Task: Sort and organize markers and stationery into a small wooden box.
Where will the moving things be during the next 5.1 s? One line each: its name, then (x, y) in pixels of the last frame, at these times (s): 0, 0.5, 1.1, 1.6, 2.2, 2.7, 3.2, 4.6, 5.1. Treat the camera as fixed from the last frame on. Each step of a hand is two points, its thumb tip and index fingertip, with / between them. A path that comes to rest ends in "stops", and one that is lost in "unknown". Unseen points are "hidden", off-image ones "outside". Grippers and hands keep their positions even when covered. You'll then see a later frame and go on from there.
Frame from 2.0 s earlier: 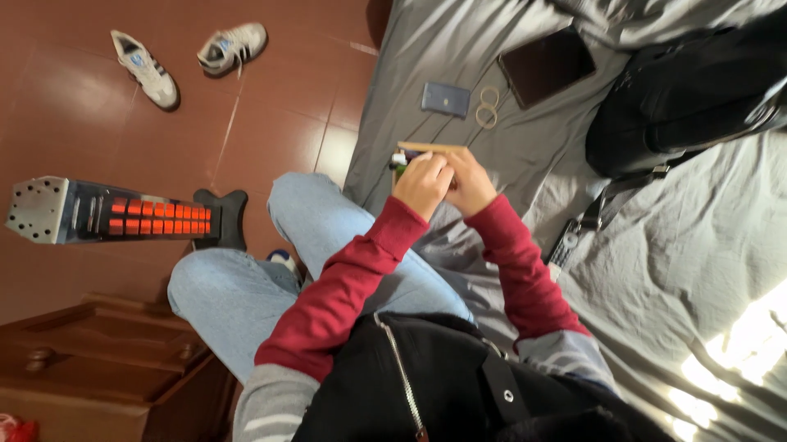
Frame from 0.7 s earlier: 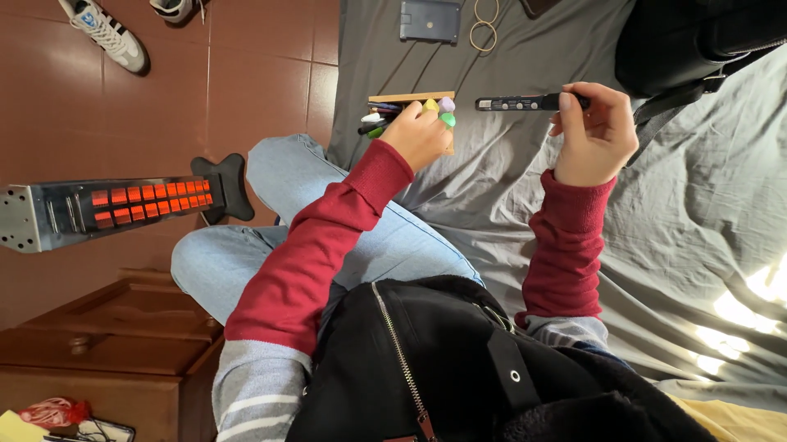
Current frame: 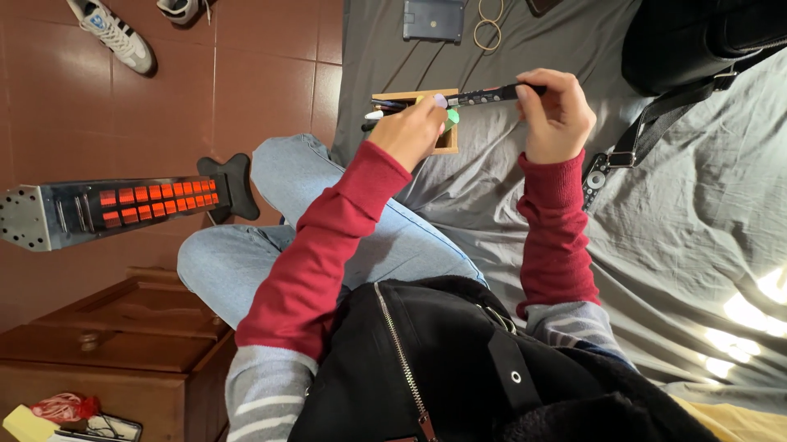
thick black marker: (494, 95) (462, 93) (455, 100) stops
left hand: (439, 121)/(435, 120) (434, 123)/(427, 115) (374, 107)/(376, 95) (376, 130)/(372, 108) (373, 164)/(359, 141) (380, 151)/(376, 132) (378, 147)/(366, 139) (387, 122)/(372, 118) (395, 125)/(385, 117)
right hand: (524, 85)/(532, 77) (459, 85)/(465, 73) (487, 102)/(486, 88) (433, 126)/(434, 119) (390, 154)/(384, 128) (394, 153)/(395, 134) (390, 132)/(386, 108) (404, 140)/(407, 131) (425, 138)/(427, 128)

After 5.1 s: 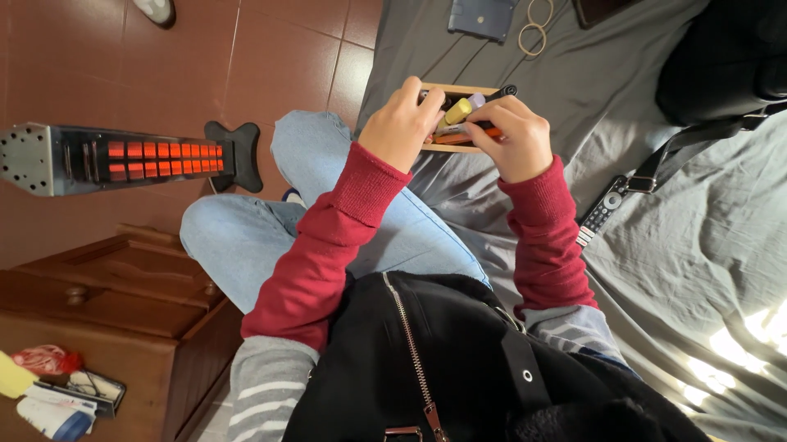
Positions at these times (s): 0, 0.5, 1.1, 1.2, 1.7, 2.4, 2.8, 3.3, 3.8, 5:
pocket calculator: (480, 17) (480, 17) (480, 17) (480, 17) (480, 17) (480, 17) (480, 17) (480, 17) (489, 21) (531, 113)
left hand: (438, 111)/(429, 101) (437, 109)/(427, 98) (429, 117)/(421, 99) (428, 120)/(421, 99) (440, 135)/(431, 105) (440, 137)/(418, 83) (437, 173)/(402, 83) (439, 171)/(406, 81) (437, 176)/(403, 83) (486, 112)/(504, 85)
right hand: (468, 128)/(472, 117) (453, 126)/(456, 118) (436, 136)/(435, 110) (436, 138)/(433, 106) (443, 139)/(440, 110) (430, 153)/(453, 93) (546, 118)/(564, 93) (540, 45)/(547, 39) (505, 33)/(523, 6) (548, 108)/(556, 106)

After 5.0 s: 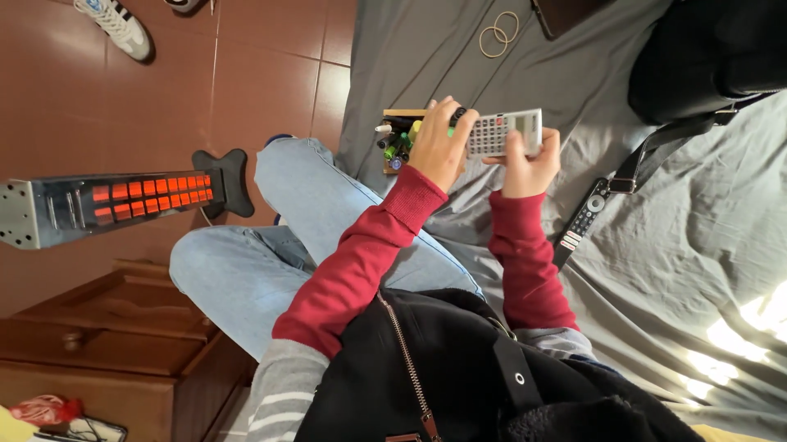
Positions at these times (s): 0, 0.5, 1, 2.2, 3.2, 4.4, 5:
pocket calculator: (502, 134) (473, 151) hidden (525, 184) (367, 246) (494, 205) (523, 157)
left hand: (459, 136)/(472, 111) (460, 142)/(464, 112) (480, 176)/(484, 135) (417, 213)/(406, 180) (391, 231)/(400, 222) (415, 225)/(410, 202) (465, 139)/(468, 126)
right hand: (517, 129)/(524, 126) (461, 146)/(473, 131) (525, 135)/(534, 123) (541, 162)/(541, 125) (457, 181)/(389, 191) (577, 164)/(505, 147) (534, 173)/(548, 130)

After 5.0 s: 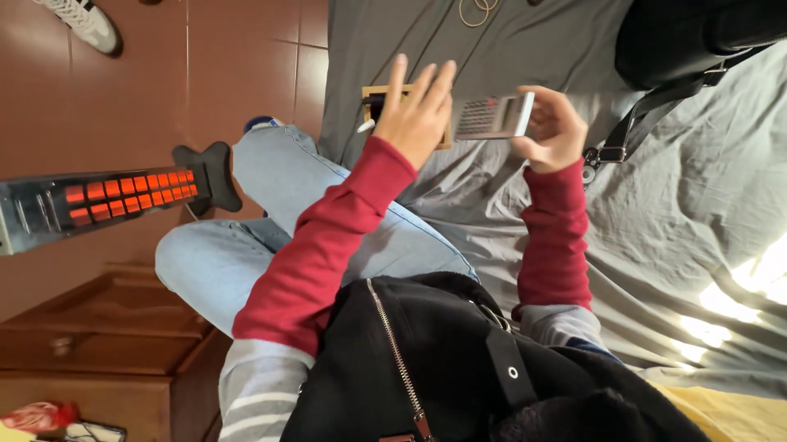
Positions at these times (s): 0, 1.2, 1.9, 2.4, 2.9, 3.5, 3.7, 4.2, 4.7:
small wooden box of pens: (407, 117) (409, 136) (336, 103) (230, 48) outside outside outside (178, 21) (65, 77)
pocket calculator: (492, 118) hidden outside outside outside outside outside hidden hidden
left hand: (440, 109)/(443, 94) (381, 180)/(351, 94) (335, 167)/(273, 92) (257, 115)/(149, 36) (174, 37)/outside (301, 42)/outside (287, 71)/outside (230, 104)/(70, 39) (120, 139)/outside
right hand: (514, 138)/(527, 91) (430, 169)/(442, 90) (429, 150)/(471, 110) (293, 101)/(306, 54) (340, 132)/(337, 112) outside (347, 3)/outside (301, 35)/outside (184, 9)/outside

